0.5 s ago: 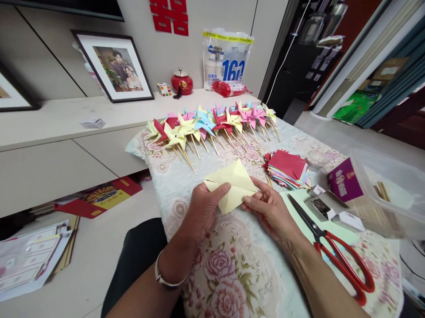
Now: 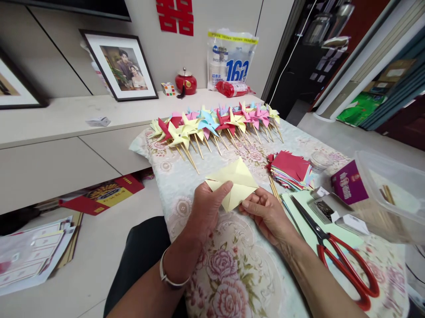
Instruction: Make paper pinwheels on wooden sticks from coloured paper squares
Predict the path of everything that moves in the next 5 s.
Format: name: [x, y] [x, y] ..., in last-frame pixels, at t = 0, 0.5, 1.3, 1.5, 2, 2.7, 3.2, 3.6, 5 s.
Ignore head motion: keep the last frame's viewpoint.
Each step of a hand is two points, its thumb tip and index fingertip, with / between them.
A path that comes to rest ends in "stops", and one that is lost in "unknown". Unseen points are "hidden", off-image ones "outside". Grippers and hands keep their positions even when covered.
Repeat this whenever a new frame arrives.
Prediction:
pale yellow paper square (pinwheel): [232, 183] [249, 182] [254, 176] [251, 176] [233, 185] [231, 193] [232, 193] [236, 194] [240, 197]
left hand: [236, 182]/[233, 178] [234, 182]/[223, 177] [241, 185]/[240, 179] [247, 190]/[247, 181] [238, 185]/[236, 177] [235, 193]/[237, 184] [237, 195]/[237, 187] [240, 202]/[241, 193] [242, 205]/[242, 205]
right hand: [241, 202]/[241, 191] [258, 189]/[260, 177] [264, 186]/[264, 175] [259, 189]/[260, 180] [253, 194]/[253, 180] [251, 201]/[241, 199] [245, 208]/[237, 208] [243, 206]/[245, 214] [242, 207]/[250, 216]

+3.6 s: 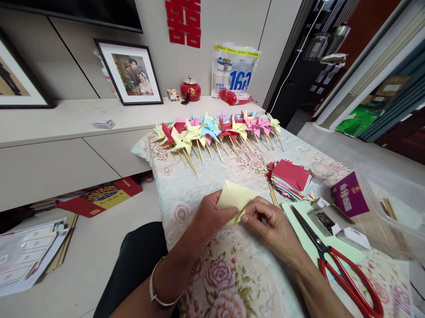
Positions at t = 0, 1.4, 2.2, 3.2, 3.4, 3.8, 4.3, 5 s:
pale yellow paper square (pinwheel): [236, 202] [240, 205] [248, 216] [253, 217] [253, 211] [260, 202] [253, 205] [250, 206]
left hand: [240, 210]/[241, 201] [242, 213]/[242, 213] [249, 219]/[248, 217] [247, 216]/[251, 211] [253, 207]/[250, 195] [261, 213]/[253, 194] [259, 209]/[255, 198] [255, 212]/[255, 199]
right hand: [243, 215]/[245, 223] [242, 215]/[250, 225] [258, 206]/[257, 182] [252, 219]/[253, 182] [256, 215]/[257, 180] [261, 204]/[269, 176] [254, 206]/[261, 180] [250, 206]/[259, 182]

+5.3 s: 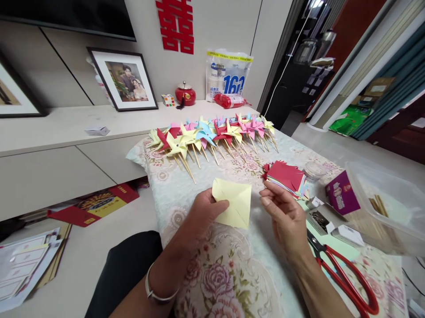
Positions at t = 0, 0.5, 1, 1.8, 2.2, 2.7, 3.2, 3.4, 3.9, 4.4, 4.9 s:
pale yellow paper square (pinwheel): [232, 203] [227, 202] [230, 203] [236, 207] [236, 207] [235, 207] [239, 224] [242, 225] [245, 226] [251, 209] [246, 208]
left hand: [233, 205]/[236, 195] [228, 203]/[231, 193] [233, 207]/[235, 199] [239, 213]/[239, 206] [239, 215]/[240, 207] [238, 215]/[241, 210] [233, 228]/[240, 227] [233, 230]/[241, 229] [237, 228]/[240, 228] [250, 216]/[245, 204] [248, 213]/[241, 210]
right hand: [262, 200]/[265, 185] [245, 216]/[233, 218] [238, 218]/[236, 223] [239, 214]/[246, 223] [238, 214]/[246, 223] [237, 215]/[245, 224] [248, 218]/[248, 185] [241, 230]/[240, 190] [246, 229]/[240, 190] [252, 208]/[259, 181] [247, 208]/[253, 185]

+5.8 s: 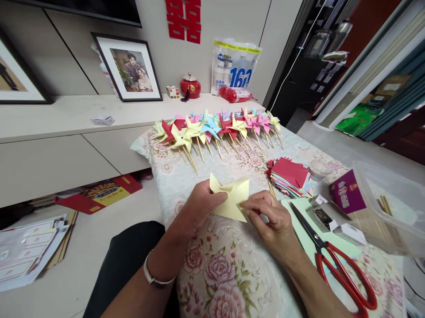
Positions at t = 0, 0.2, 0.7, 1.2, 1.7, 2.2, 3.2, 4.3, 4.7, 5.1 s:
pale yellow paper square (pinwheel): [230, 198] [230, 198] [232, 201] [236, 205] [238, 206] [238, 206] [244, 216] [253, 201] [248, 203] [248, 204]
left hand: [228, 196]/[229, 193] [230, 197]/[229, 193] [233, 202]/[233, 199] [238, 210]/[236, 205] [239, 213]/[238, 208] [238, 212]/[239, 208] [239, 221]/[237, 219] [257, 210]/[252, 204] [254, 210]/[252, 206] [251, 212]/[249, 207]
right hand: [249, 209]/[239, 206] [246, 210]/[236, 211] [243, 215]/[240, 219] [243, 212]/[245, 219] [245, 214]/[247, 221] [245, 213]/[251, 221] [250, 221]/[246, 183] [256, 203]/[265, 175] [253, 205]/[257, 179] [251, 205]/[256, 180]

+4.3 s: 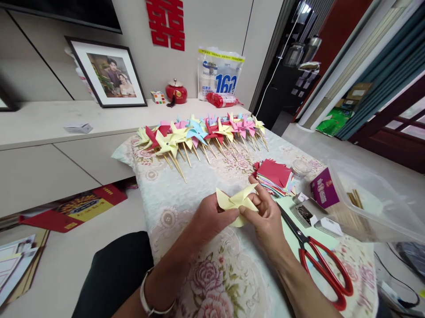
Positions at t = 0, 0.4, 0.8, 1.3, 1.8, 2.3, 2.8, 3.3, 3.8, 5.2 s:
pale yellow paper square (pinwheel): [238, 204] [233, 206] [233, 207] [220, 204] [217, 204] [215, 202] [220, 204] [217, 202] [222, 203] [225, 208]
left hand: [241, 213]/[237, 206] [238, 212]/[237, 209] [236, 214]/[234, 210] [223, 205]/[227, 200] [218, 203]/[223, 197] [216, 204]/[223, 196] [222, 206]/[226, 200] [219, 203]/[224, 197] [224, 208]/[227, 203] [226, 216]/[230, 211]
right hand: [240, 206]/[249, 178] [237, 207]/[242, 181] [236, 208]/[241, 182] [235, 209]/[239, 184] [233, 210]/[237, 184] [232, 214]/[224, 214] [232, 211]/[229, 214] [233, 214]/[226, 211] [230, 213]/[228, 217] [231, 218]/[232, 224]

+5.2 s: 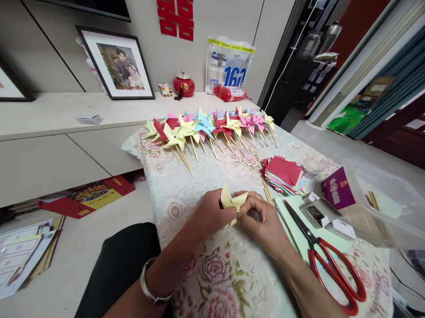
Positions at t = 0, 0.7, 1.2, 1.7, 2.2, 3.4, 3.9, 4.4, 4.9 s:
pale yellow paper square (pinwheel): [233, 204] [234, 206] [238, 206] [230, 200] [234, 194] [240, 192] [244, 193] [240, 191] [227, 178]
left hand: [234, 212]/[237, 207] [239, 211]/[243, 206] [240, 212]/[237, 210] [236, 202]/[232, 201] [242, 196]/[236, 192] [247, 195]/[244, 191] [252, 195]/[245, 193] [248, 193]/[242, 189] [228, 177]/[228, 182]
right hand: [239, 214]/[241, 220] [241, 206]/[244, 181] [242, 211]/[249, 179] [267, 203]/[263, 195] [325, 214]/[318, 218] [321, 209]/[318, 212] [303, 206]/[299, 207] [254, 193]/[255, 194] [256, 197]/[252, 201]

